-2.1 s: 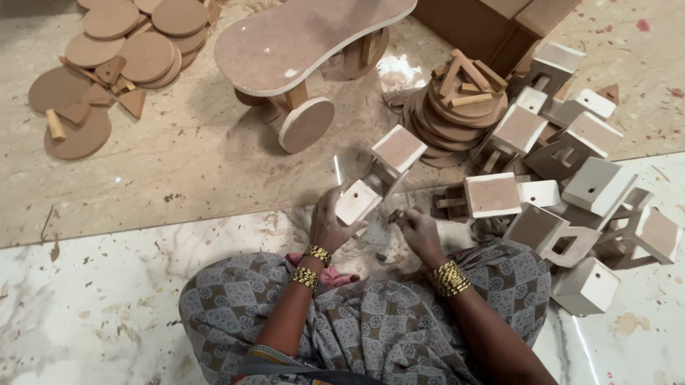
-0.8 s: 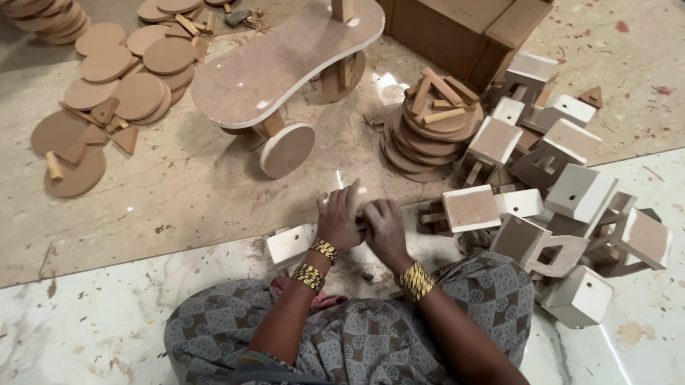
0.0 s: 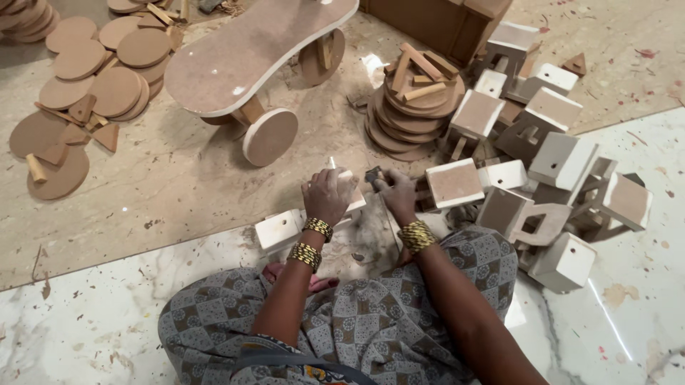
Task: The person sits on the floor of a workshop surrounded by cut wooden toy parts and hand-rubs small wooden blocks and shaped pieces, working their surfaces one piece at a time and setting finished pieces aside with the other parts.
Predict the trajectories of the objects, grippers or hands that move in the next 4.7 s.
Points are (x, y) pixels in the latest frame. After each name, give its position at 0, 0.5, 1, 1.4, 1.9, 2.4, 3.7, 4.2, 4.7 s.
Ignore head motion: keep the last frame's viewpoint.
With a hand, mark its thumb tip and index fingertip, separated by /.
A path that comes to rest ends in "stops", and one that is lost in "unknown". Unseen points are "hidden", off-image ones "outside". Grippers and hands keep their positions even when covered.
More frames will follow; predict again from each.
wooden toy tractor body with white edges: (310, 215) (309, 214) (309, 213) (309, 213) (308, 211) (306, 212) (303, 210) (269, 221) (281, 206)
small dark piece of sandpaper: (374, 175) (367, 190) (367, 193) (379, 195) (370, 200) (366, 199) (380, 198) (331, 195) (367, 173)
left hand: (355, 180)/(344, 171) (352, 177)/(343, 171) (352, 177)/(343, 172) (369, 214)/(346, 166) (365, 213)/(345, 167) (365, 205)/(341, 164) (359, 211)/(337, 163) (323, 234)/(312, 190) (319, 210)/(304, 168)
right hand: (375, 179)/(381, 176) (364, 194)/(367, 193) (353, 189)/(357, 190) (371, 186)/(376, 188) (366, 200)/(366, 199) (358, 200)/(362, 204) (375, 192)/(384, 202) (340, 200)/(340, 191) (371, 179)/(373, 175)

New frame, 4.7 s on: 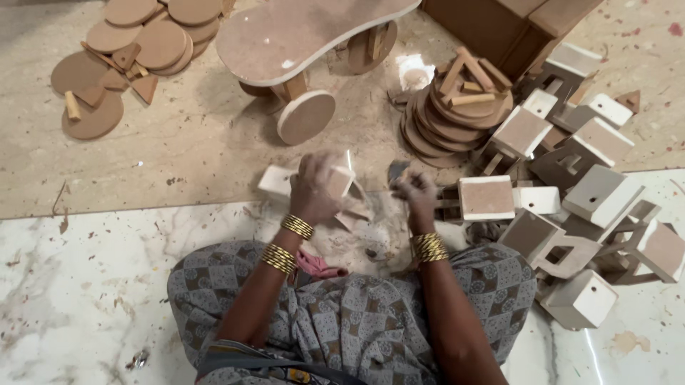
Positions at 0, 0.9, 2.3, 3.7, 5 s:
wooden toy tractor body with white edges: (308, 188) (338, 186) (347, 180) (337, 186) (338, 185)
small dark piece of sandpaper: (397, 172) (384, 200) (397, 175) (386, 162) (298, 159)
left hand: (345, 200)/(338, 155) (340, 171)/(336, 140) (358, 166)/(343, 141) (367, 166)/(364, 160) (298, 161)/(298, 162)
right hand: (400, 179)/(403, 175) (391, 198)/(389, 196) (405, 180)/(405, 169) (391, 172)/(396, 166) (353, 188)/(358, 162)

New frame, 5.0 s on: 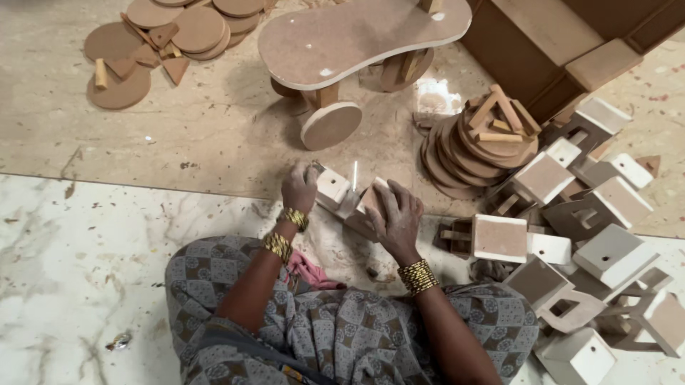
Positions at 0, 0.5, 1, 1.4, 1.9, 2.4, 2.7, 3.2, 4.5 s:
wooden toy tractor body with white edges: (353, 202) (355, 200) (355, 200) (355, 201) (351, 200) (358, 200) (359, 199) (358, 199) (363, 180)
small dark piece of sandpaper: (316, 168) (315, 165) (321, 172) (332, 186) (345, 204) (369, 215) (403, 201) (412, 184) (376, 207)
left hand: (316, 170)/(315, 171) (320, 165)/(315, 164) (320, 167)/(305, 158) (317, 163)/(310, 162) (339, 201)/(333, 199) (373, 199)/(369, 190) (361, 169)/(357, 172) (379, 173)/(381, 174) (359, 165)/(353, 165)
right hand: (368, 208)/(378, 183) (370, 208)/(379, 182) (368, 208)/(379, 184) (369, 209)/(379, 184) (372, 210)/(382, 186) (388, 229)/(387, 206) (412, 207)/(415, 198) (416, 190)/(413, 182) (374, 204)/(370, 205)

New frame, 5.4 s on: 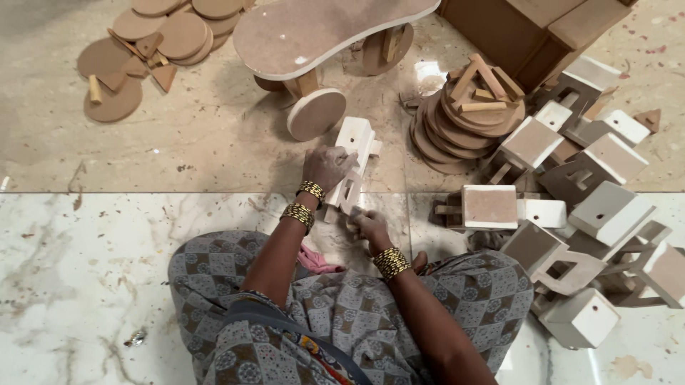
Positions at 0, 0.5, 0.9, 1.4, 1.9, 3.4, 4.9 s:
wooden toy tractor body with white edges: (347, 166) (347, 164) (346, 165) (343, 163) (354, 168) (353, 170) (348, 189)
small dark piece of sandpaper: (352, 222) (359, 180) (360, 207) (352, 227) (402, 144) (356, 215) (354, 184)
left hand: (356, 155)/(344, 162) (357, 156)/(345, 163) (353, 155)/(343, 160) (339, 152)/(333, 153) (367, 168)/(357, 173) (372, 169)/(362, 174) (345, 174)/(333, 163)
right hand: (353, 214)/(348, 218) (362, 184)/(361, 176) (367, 213)/(352, 207) (352, 227)/(354, 224) (401, 142)/(408, 136) (352, 211)/(354, 208) (357, 191)/(359, 184)

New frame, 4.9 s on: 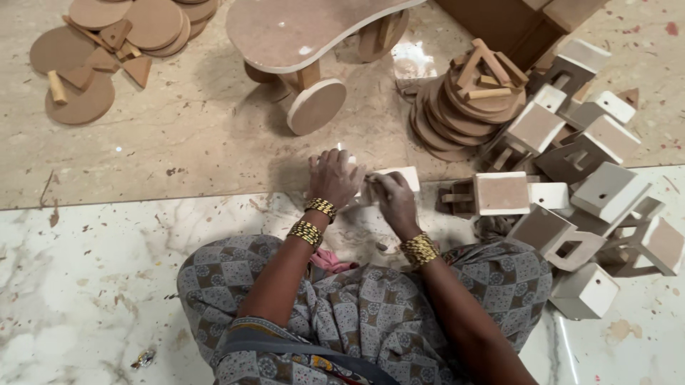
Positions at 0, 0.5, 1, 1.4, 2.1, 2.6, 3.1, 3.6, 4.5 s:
wooden toy tractor body with white edges: (366, 184) (363, 181) (363, 181) (364, 187) (361, 201) (363, 207) (354, 208) stops
small dark piece of sandpaper: (371, 179) (386, 175) (401, 171) (412, 168) (396, 181) (381, 199) (375, 196) (371, 193) (370, 186)
left hand: (362, 169)/(348, 158) (362, 168)/(347, 159) (363, 168)/(347, 158) (360, 169)/(326, 147) (373, 153)/(352, 133) (383, 174)/(378, 144) (362, 164)/(349, 142) (346, 149)/(338, 141) (350, 147)/(344, 145)
right hand: (375, 185)/(376, 178) (362, 205)/(368, 198) (354, 197)/(352, 181) (415, 166)/(417, 168) (396, 183)/(398, 185) (379, 195)/(382, 194) (370, 195)/(371, 198) (369, 189)/(369, 191) (372, 186)/(371, 182)

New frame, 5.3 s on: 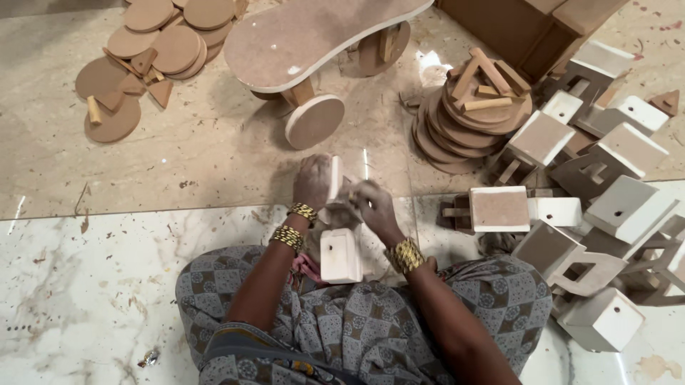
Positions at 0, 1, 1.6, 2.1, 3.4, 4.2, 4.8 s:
wooden toy tractor body with white edges: (337, 220) (354, 217) (314, 202) (311, 199) (327, 194) (315, 196) (321, 200)
small dark piece of sandpaper: (352, 195) (389, 189) (394, 192) (371, 195) (378, 181) (372, 182) (366, 183)
left hand: (326, 159)/(330, 160) (380, 185)/(360, 145) (366, 201)/(353, 159) (372, 208)/(351, 158) (347, 152)/(360, 161) (316, 149)/(345, 143) (363, 191)/(358, 186)
right hand: (355, 197)/(345, 196) (389, 185)/(388, 184) (395, 189)/(397, 189) (361, 199)/(360, 193) (383, 184)/(386, 181) (346, 178)/(343, 175) (376, 193)/(372, 185)

